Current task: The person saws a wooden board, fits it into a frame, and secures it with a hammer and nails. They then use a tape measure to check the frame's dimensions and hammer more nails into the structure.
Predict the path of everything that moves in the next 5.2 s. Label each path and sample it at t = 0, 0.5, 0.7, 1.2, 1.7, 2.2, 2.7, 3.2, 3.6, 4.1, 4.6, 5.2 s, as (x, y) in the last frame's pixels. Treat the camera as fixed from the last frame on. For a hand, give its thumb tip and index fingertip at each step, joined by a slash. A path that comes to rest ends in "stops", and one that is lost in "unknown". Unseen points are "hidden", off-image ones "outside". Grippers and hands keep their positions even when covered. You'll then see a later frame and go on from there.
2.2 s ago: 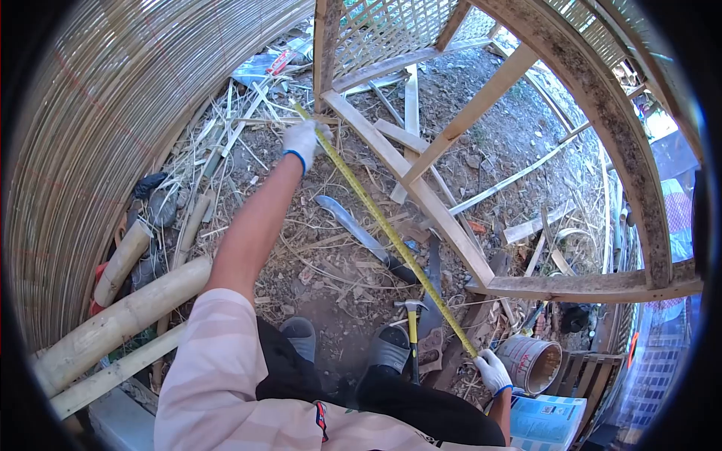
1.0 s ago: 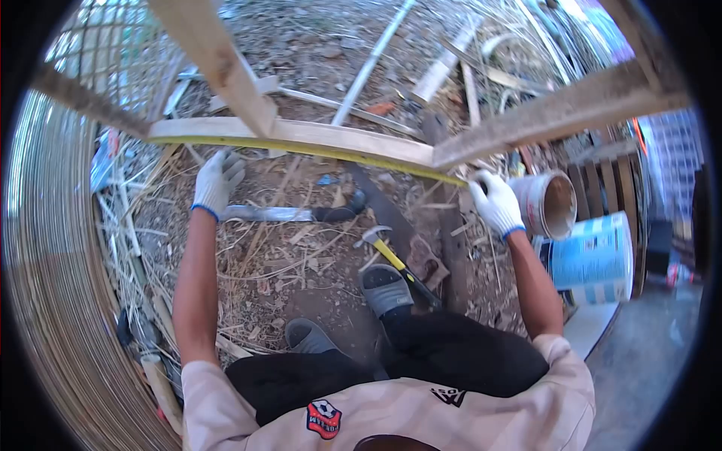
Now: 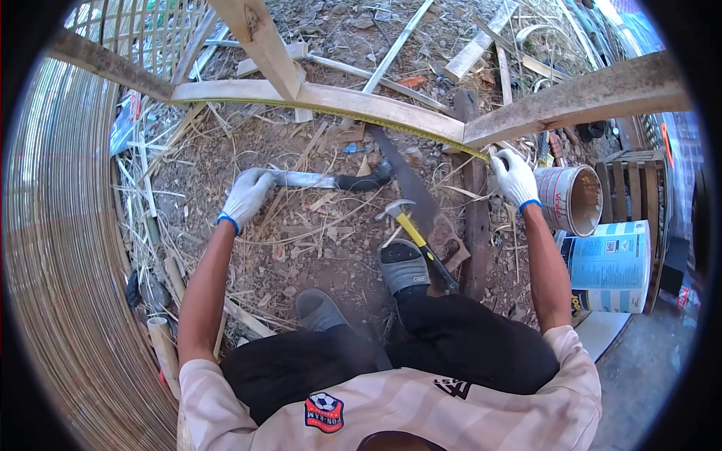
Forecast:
left hand: (268, 176)/(273, 179) (271, 186)/(271, 183) (273, 191)/(271, 189) stops

